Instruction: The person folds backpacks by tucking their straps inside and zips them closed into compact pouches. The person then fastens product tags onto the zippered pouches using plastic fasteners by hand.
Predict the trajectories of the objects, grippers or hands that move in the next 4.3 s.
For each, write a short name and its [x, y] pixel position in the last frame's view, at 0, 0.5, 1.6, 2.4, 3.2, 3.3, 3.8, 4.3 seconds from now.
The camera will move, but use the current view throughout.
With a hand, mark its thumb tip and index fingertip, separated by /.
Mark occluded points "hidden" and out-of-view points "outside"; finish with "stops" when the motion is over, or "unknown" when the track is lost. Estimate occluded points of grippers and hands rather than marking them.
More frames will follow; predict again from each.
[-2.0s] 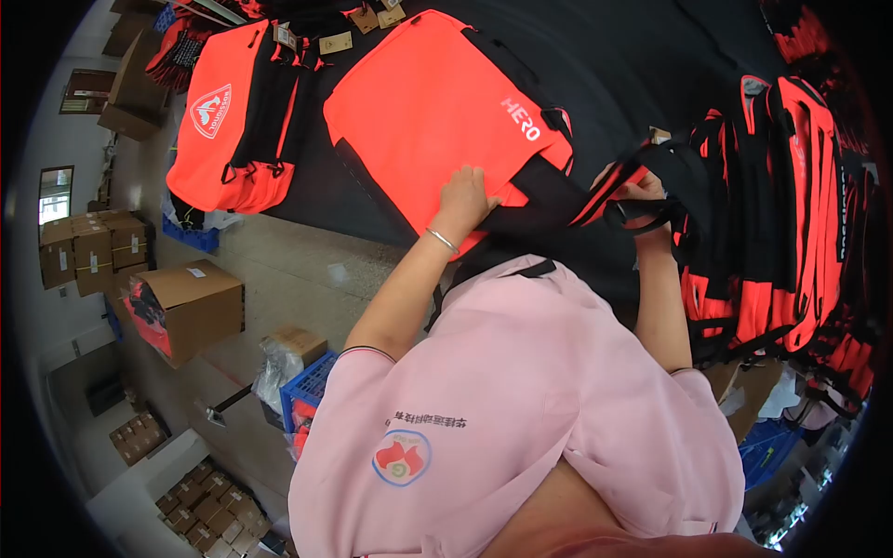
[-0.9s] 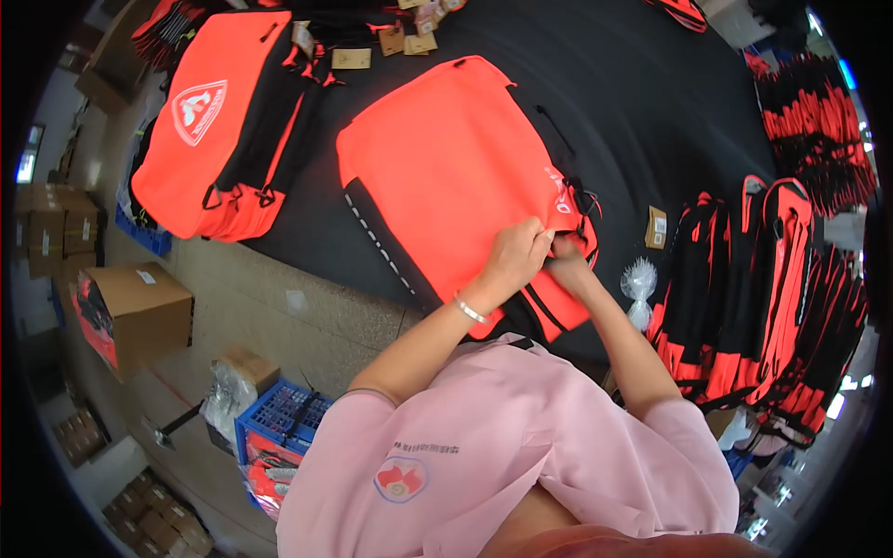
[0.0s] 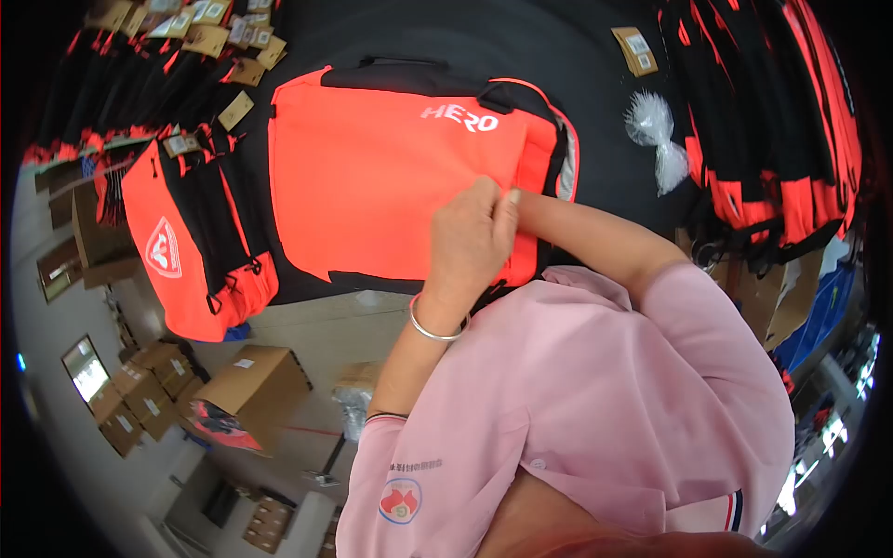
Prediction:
neon red and black Rossignol backpack: [407, 179] [452, 158] [398, 163] [393, 166] [349, 344] [356, 336] [375, 220] [346, 224]
left hand: [512, 193]/[493, 210] [532, 191]/[513, 206] [478, 174]/[458, 141] [443, 261]/[457, 263] [424, 377]/[386, 390] [387, 346]/[328, 362] [422, 128]/[374, 102] [477, 115]/[422, 117]
right hand: [459, 218]/[443, 182] [464, 193]/[457, 171] [497, 168]/[490, 157] [480, 266]/[476, 255] [530, 277]/[487, 206] [553, 346]/[508, 219] [553, 130]/[546, 83] [530, 141]/[506, 110]

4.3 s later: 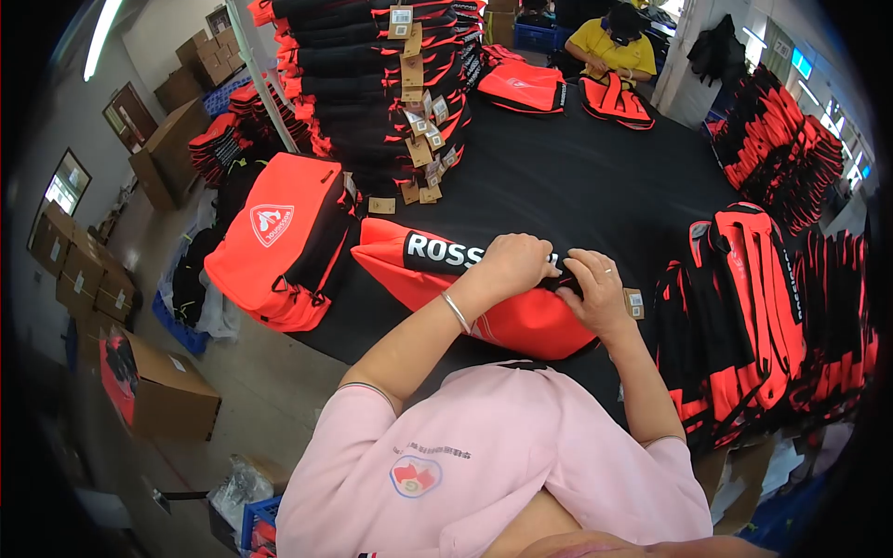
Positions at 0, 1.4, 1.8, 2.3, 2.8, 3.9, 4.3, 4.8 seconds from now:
neon red and black Rossignol backpack: [477, 286] [500, 295] [479, 303] [482, 295] [500, 252] [492, 243] [498, 271] [501, 266]
left hand: [556, 270]/[536, 263] [582, 249]/[567, 245] [539, 233]/[524, 233] [533, 218]/[517, 222] [486, 270]/[410, 181] [545, 179]/[551, 150] [475, 307]/[476, 283] [458, 332]/[460, 341]
right hand: [568, 289]/[571, 264] [660, 211]/[663, 220] [567, 231]/[584, 218] [579, 182]/[577, 200] [546, 161]/[550, 180] [586, 259]/[578, 266] [524, 341]/[531, 326] [491, 335]/[493, 331]

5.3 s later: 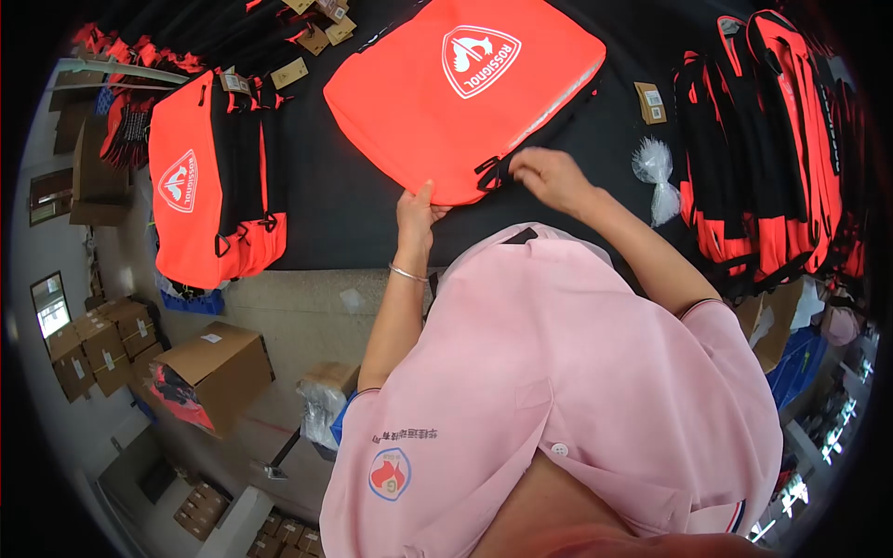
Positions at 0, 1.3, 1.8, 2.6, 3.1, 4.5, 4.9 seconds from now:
neon red and black Rossignol backpack: [460, 91] [411, 149] [438, 142] stops
brown cardboard hang tag: [650, 102] [650, 102] [655, 99] [649, 103] [651, 169] [586, 206] [590, 196]
thin clear plastic tag fastener: hidden hidden hidden [640, 146] [677, 195] [593, 178] [599, 157]
left hand: [430, 179]/[436, 182] [368, 274]/[355, 272] [562, 173]/[556, 169] [659, 208]/[658, 203] [667, 180]/[672, 164] [596, 176]/[591, 178] [577, 117]/[564, 113]
right hand: [523, 175]/[516, 169] [639, 116]/[663, 104] [656, 114]/[671, 104] [641, 134]/[643, 139] [674, 184]/[670, 180] [602, 185]/[591, 188] [607, 167]/[606, 173]

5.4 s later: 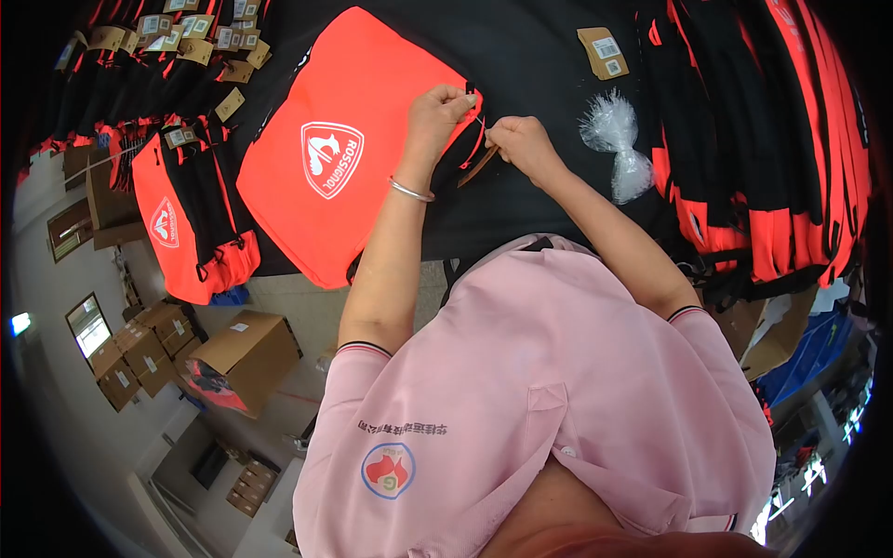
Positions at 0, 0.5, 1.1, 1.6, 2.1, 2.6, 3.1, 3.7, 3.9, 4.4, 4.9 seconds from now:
brown cardboard hang tag: [477, 166] [470, 158] [474, 153] [489, 139] [501, 121] [501, 123] [503, 124] [489, 135] [490, 137] [499, 142] [497, 139]
thin clear plastic tag fastener: [484, 127] [471, 125] [480, 116] [492, 110] [499, 100] [496, 105] [499, 101] [490, 114] stops
left hand: [476, 96]/[473, 103] [468, 106]/[464, 120] [474, 116]/[470, 115] [487, 117]/[486, 115] [492, 118]/[487, 115] [494, 118]/[487, 117] [483, 115]/[486, 107] [484, 118]/[480, 86] [484, 118]/[480, 87] [480, 117]/[479, 94] [485, 123]/[489, 100]
right hand: [493, 137]/[491, 149] [480, 120]/[479, 133] [490, 116]/[484, 134] [502, 109]/[495, 107] [518, 90]/[512, 90] [504, 106]/[499, 97] [515, 90]/[509, 87] [497, 109]/[494, 110] [498, 111]/[495, 114] stops

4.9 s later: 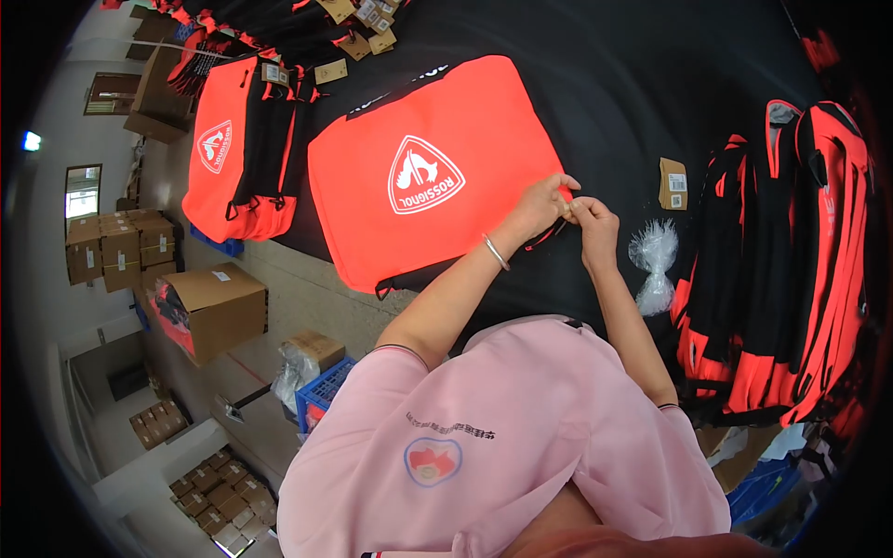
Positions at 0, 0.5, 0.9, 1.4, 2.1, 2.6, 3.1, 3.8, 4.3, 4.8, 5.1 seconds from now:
thin clear plastic tag fastener: [568, 206] [566, 208] [568, 206] [569, 206] [574, 208] [573, 210] [584, 212] [577, 209] [581, 213] stops
left hand: [562, 208]/[573, 189] [564, 202]/[568, 186] [565, 200]/[569, 184] [565, 205]/[571, 188] [571, 210]/[570, 212] [571, 210]/[570, 214] [587, 218]/[584, 214] [575, 212]/[572, 209] [577, 218]/[576, 214] [583, 218]/[576, 213] [584, 222]/[577, 218]
right hand: [575, 203]/[570, 203] [573, 204]/[570, 207] [576, 201]/[570, 204] [576, 204]/[569, 206] [583, 203]/[577, 206] [580, 205]/[575, 206] [591, 213]/[589, 213] [584, 213]/[582, 211] [584, 213]/[584, 216] stops

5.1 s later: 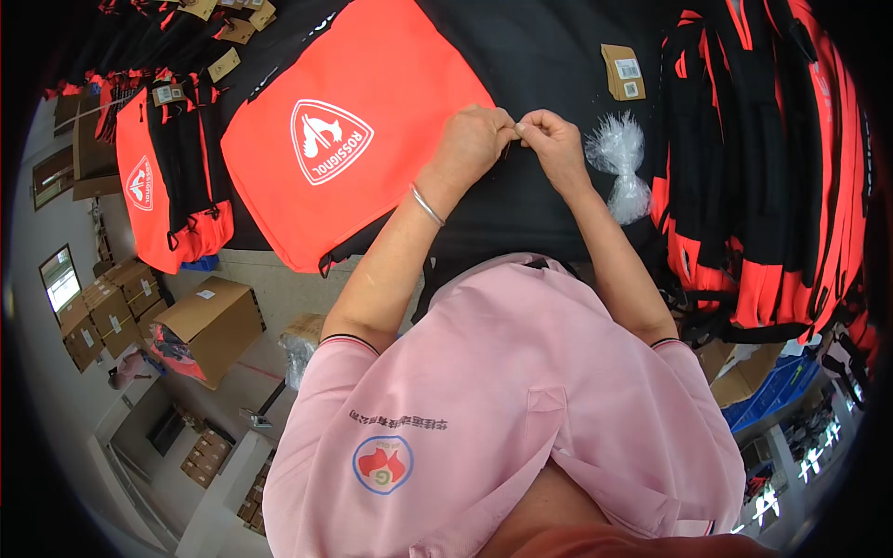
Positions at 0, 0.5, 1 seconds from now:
brown cardboard hang tag: [505, 149] [504, 155] [520, 132]
left hand: [518, 134]/[508, 131] [512, 132]/[508, 134] [283, 190]/[249, 193]
right hand: [522, 125]/[521, 130] [524, 127]/[521, 133] [530, 86]/[531, 86]

